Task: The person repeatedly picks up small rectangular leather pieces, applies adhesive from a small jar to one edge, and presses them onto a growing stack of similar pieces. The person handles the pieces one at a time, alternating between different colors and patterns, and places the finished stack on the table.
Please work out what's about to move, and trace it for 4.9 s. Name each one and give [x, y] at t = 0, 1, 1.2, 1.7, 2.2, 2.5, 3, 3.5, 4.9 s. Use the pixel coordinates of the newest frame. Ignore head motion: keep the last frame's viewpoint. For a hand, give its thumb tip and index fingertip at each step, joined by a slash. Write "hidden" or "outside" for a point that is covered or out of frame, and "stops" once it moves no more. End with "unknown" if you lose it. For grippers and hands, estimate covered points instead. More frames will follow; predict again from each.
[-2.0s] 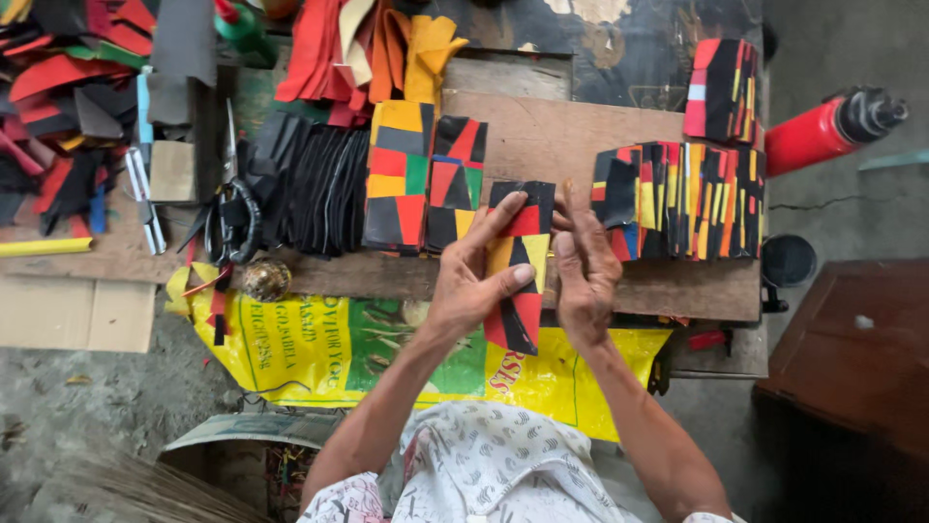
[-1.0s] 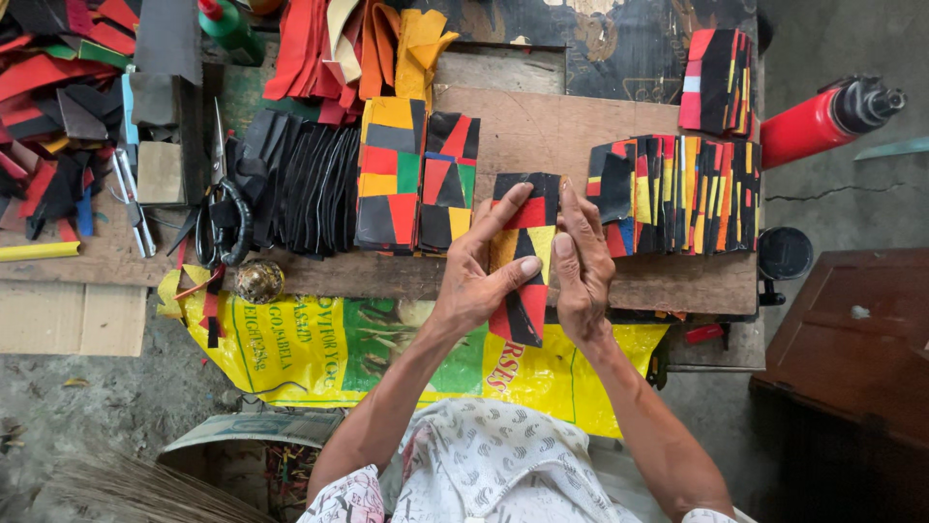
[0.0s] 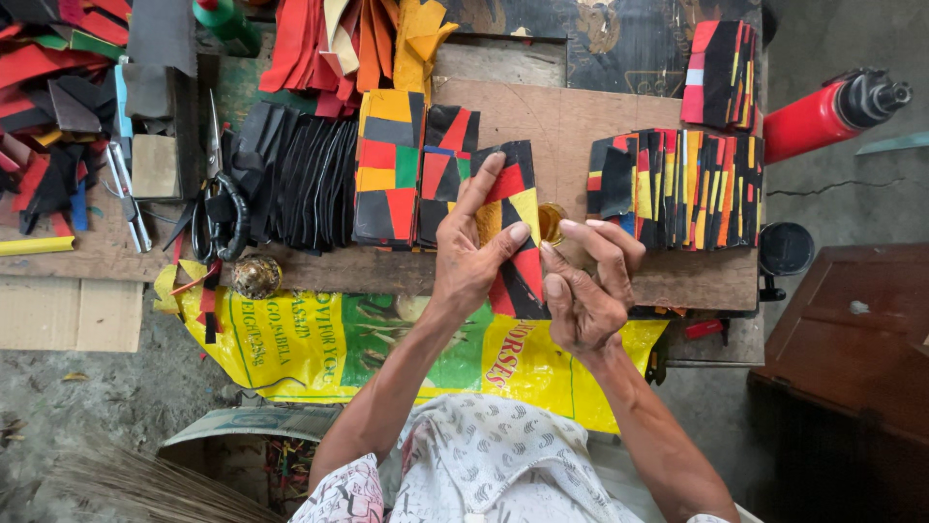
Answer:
red, yellow and black patchwork leather piece: [512, 230] [484, 193] [516, 201] [519, 195] [517, 187] [512, 183] [510, 183] [510, 211] [704, 88]
left hand: [527, 229]/[498, 159] [479, 189]/[494, 189] [499, 216]/[517, 165] [539, 230]/[522, 162] [545, 233]/[520, 157] [542, 226]/[514, 150] [536, 222]/[511, 152] [510, 219]/[527, 207] [701, 82]/[704, 52]
right hand: [549, 275]/[545, 252] [577, 239]/[559, 236] [581, 240]/[576, 213] [564, 245]/[560, 210] [569, 250]/[561, 215] [568, 264]/[559, 230] [569, 280]/[560, 251] [659, 189]/[670, 145] [801, 92]/[886, 58]

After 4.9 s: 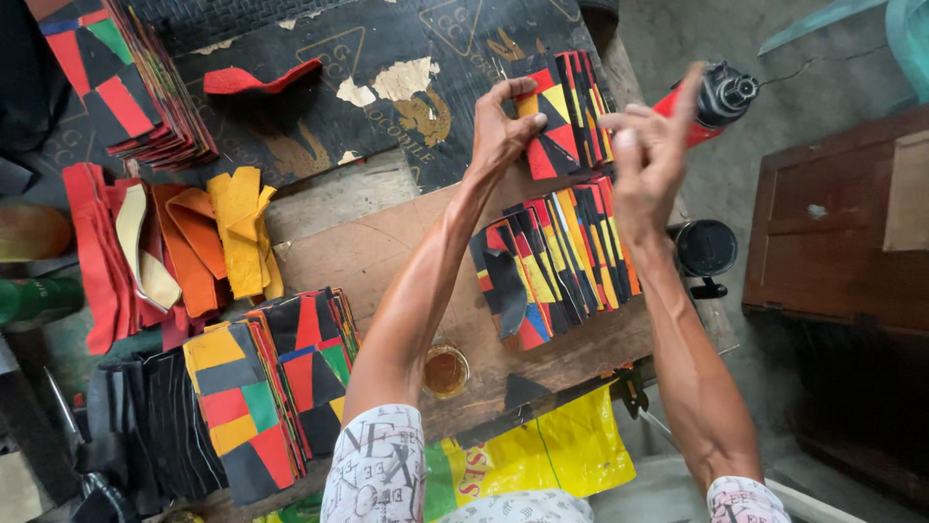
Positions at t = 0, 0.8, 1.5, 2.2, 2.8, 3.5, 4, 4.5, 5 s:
red, yellow and black patchwork leather piece: [546, 125] [562, 125] [497, 189] stops
black leather strip: hidden hidden hidden hidden hidden [157, 499] [332, 466] [398, 481] [415, 504]
left hand: [542, 117]/[532, 84] [547, 113]/[543, 88] outside [166, 468]/[143, 468] [176, 456]/[168, 465] outside [325, 509]/[318, 502] [388, 464]/[366, 431] outside/[388, 448]
right hand: [630, 138]/[699, 80] [635, 184]/[650, 128] [447, 394]/[417, 396] [445, 397]/[413, 397] [446, 392]/[415, 395] [432, 409]/[412, 421] [410, 469]/[412, 436] [437, 453]/[443, 392] [431, 449]/[421, 400]

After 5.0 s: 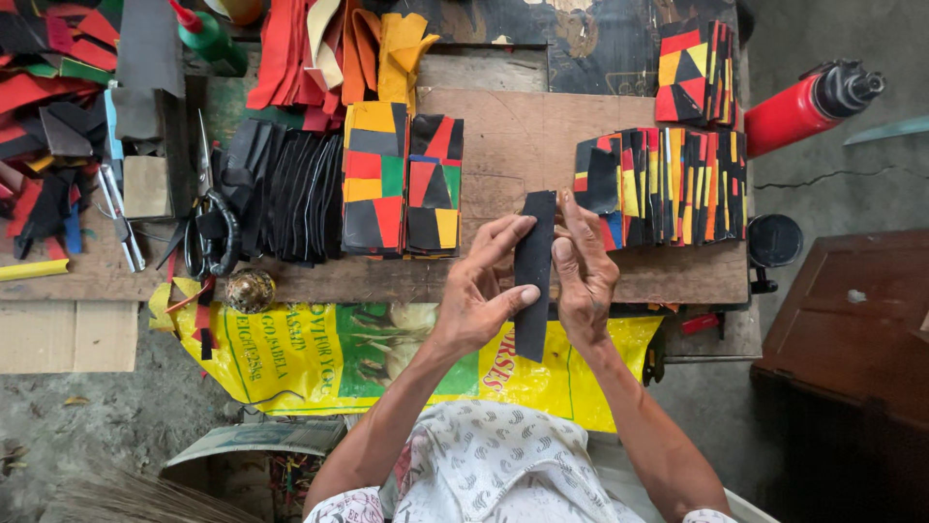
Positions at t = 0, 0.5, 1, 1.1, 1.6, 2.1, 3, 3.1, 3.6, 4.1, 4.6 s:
black leather strip: [534, 275] [538, 276] [537, 266] [531, 258] [521, 247] [538, 266] [501, 213] [504, 210] [507, 207] [505, 205] [498, 197]
left hand: [540, 296]/[531, 221] [543, 295]/[534, 221] [542, 284]/[531, 211] [539, 276]/[525, 205] [530, 262]/[512, 194] [539, 287]/[535, 213] [514, 260]/[502, 202] [516, 260]/[502, 197] [521, 260]/[506, 196] [522, 258]/[503, 189] [517, 252]/[494, 182]
right hand: [559, 242]/[569, 197] [565, 246]/[566, 202] [562, 264]/[558, 222] [557, 273]/[551, 235] [551, 286]/[545, 254] [572, 260]/[566, 204] [546, 253]/[543, 226] [549, 262]/[544, 221] [541, 277]/[532, 232] [540, 277]/[533, 232] [526, 281]/[528, 248]

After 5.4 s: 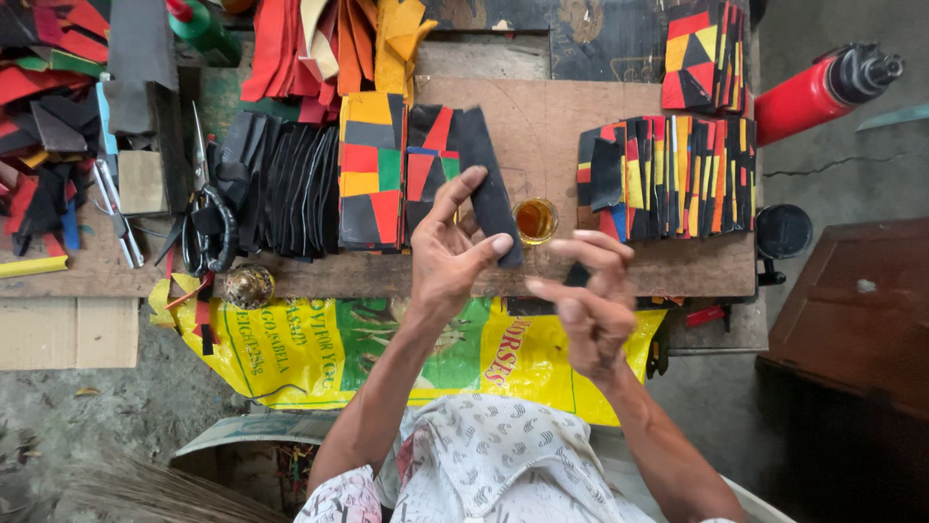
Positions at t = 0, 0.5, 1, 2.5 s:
black leather strip: [489, 186] [535, 247] [548, 226] [534, 212]
left hand: [505, 240]/[481, 176] [529, 278]/[536, 207] [551, 256]/[549, 189] [537, 230]/[532, 170]
right hand: [557, 291]/[536, 264] [573, 235]/[585, 168] [570, 265]/[574, 205] [556, 248]/[558, 221]

